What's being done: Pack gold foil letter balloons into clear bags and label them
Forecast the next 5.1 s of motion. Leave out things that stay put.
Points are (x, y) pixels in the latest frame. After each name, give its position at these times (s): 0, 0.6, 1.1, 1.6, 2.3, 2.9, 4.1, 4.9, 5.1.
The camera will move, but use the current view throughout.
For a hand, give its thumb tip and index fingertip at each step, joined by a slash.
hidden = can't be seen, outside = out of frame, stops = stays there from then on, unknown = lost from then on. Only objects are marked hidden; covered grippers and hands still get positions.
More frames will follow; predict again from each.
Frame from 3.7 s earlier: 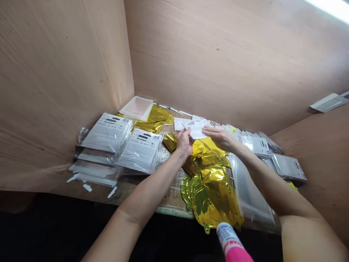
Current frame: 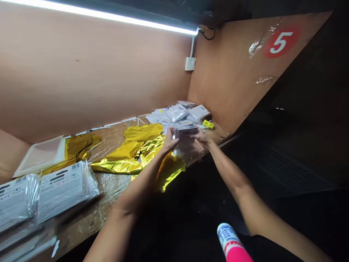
stack of white balloon packets: (184, 133) (139, 127) (125, 130) (127, 128) (134, 131) (141, 132) (117, 126) (123, 126) (133, 132)
left hand: (183, 137)/(178, 128) (139, 130)/(137, 127) (125, 133)/(126, 129) (127, 131)/(123, 129) (127, 133)/(129, 129) (134, 135)/(136, 130) (112, 134)/(112, 130) (117, 135)/(117, 131) (127, 136)/(126, 130)
right hand: (189, 134)/(188, 126) (181, 114)/(181, 114) (159, 121)/(164, 114) (155, 89)/(160, 93) (139, 118)/(146, 115) (136, 120)/(144, 118) (141, 98)/(140, 97) (151, 107)/(151, 103) (142, 121)/(142, 116)

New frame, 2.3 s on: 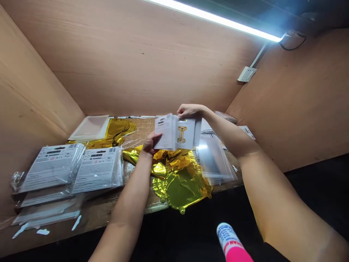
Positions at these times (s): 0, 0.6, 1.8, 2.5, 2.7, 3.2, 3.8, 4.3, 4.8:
stack of white balloon packets: (167, 132) (174, 136) (153, 122) (157, 124) (165, 132) (152, 121) (156, 126) (158, 127) (179, 136)
left hand: (161, 133)/(163, 128) (167, 137)/(169, 132) (146, 128)/(148, 125) (150, 130)/(152, 128) (159, 135)/(160, 129) (146, 128)/(149, 124) (151, 128)/(153, 123) (154, 128)/(155, 123) (175, 131)/(178, 129)
right hand: (176, 121)/(184, 119) (173, 122)/(181, 123) (183, 100)/(181, 99) (188, 111)/(189, 107) (177, 124)/(178, 119) (196, 137)/(194, 132) (186, 133)/(189, 130) (194, 101)/(197, 105) (193, 140)/(186, 136)

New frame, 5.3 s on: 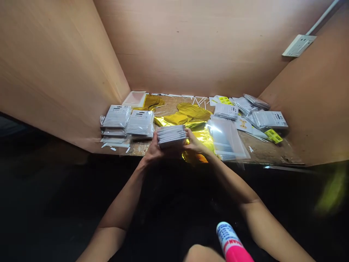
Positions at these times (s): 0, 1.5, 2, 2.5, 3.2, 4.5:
stack of white balloon packets: (172, 136) (167, 137) (184, 138) (264, 164) (215, 171) (215, 168)
left hand: (176, 153)/(165, 131) (168, 143)/(160, 133) (186, 136)/(181, 134) (211, 136)/(204, 134) (222, 135)/(210, 138) (207, 147)/(205, 149)
right hand: (179, 148)/(181, 132) (172, 143)/(170, 131) (190, 149)/(194, 138) (265, 166)/(267, 163) (225, 172)/(214, 167) (219, 165)/(218, 155)

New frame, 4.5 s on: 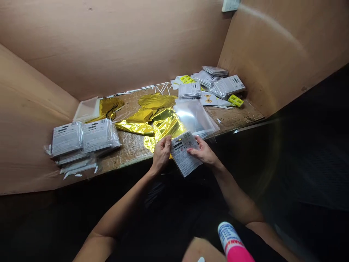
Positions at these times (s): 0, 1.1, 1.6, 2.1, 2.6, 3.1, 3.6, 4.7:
stack of white balloon packets: (186, 154) (137, 138) (140, 134) (141, 136) (145, 135) (144, 128) (144, 128) (145, 141)
left hand: (171, 137)/(173, 139) (127, 142)/(126, 135) (132, 144)/(126, 137) (136, 148)/(132, 145) (142, 133)/(132, 123) (149, 132)/(146, 121) (149, 133)/(145, 121) (146, 164)/(148, 157)
right hand: (187, 149)/(188, 139) (145, 140)/(145, 126) (150, 135)/(147, 132) unknown

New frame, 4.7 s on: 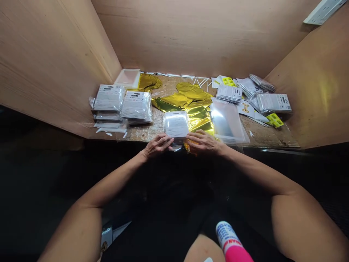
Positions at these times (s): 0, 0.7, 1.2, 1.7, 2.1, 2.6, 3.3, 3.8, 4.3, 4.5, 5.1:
stack of white balloon packets: (176, 125) (176, 125) (177, 125) (178, 125) (178, 125) (179, 119) (188, 121) stops
yellow barcode label strip: (228, 82) (228, 82) (228, 82) (228, 82) (228, 82) (228, 82) (228, 82) (228, 82) (244, 66) (254, 57) outside
right hand: (190, 146)/(186, 145) (191, 148)/(186, 150) (189, 149)/(188, 151) (189, 129)/(189, 134) (190, 127)/(189, 128) (191, 114)/(191, 119) (265, 108)/(261, 111) (247, 84)/(245, 87) unknown

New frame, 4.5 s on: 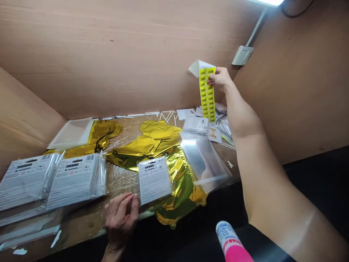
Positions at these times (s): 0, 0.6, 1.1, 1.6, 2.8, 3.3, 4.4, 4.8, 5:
yellow barcode label strip: (207, 91) (247, 30) outside outside (264, 174) (280, 187) (264, 229) (206, 247) (192, 244)
yellow barcode label sheet: (249, 150) (249, 150) (249, 150) (237, 136) (238, 137) (239, 140) (226, 145) stops
left hand: (136, 201)/(139, 196) (137, 197)/(136, 197) (198, 154)/(197, 151) (259, 142)/(253, 138) (277, 156)/(267, 155) (286, 151)/(273, 151) (284, 241)/(266, 210) (216, 258)/(209, 229) outside/(192, 236)
right hand: (208, 77)/(208, 75) outside unknown

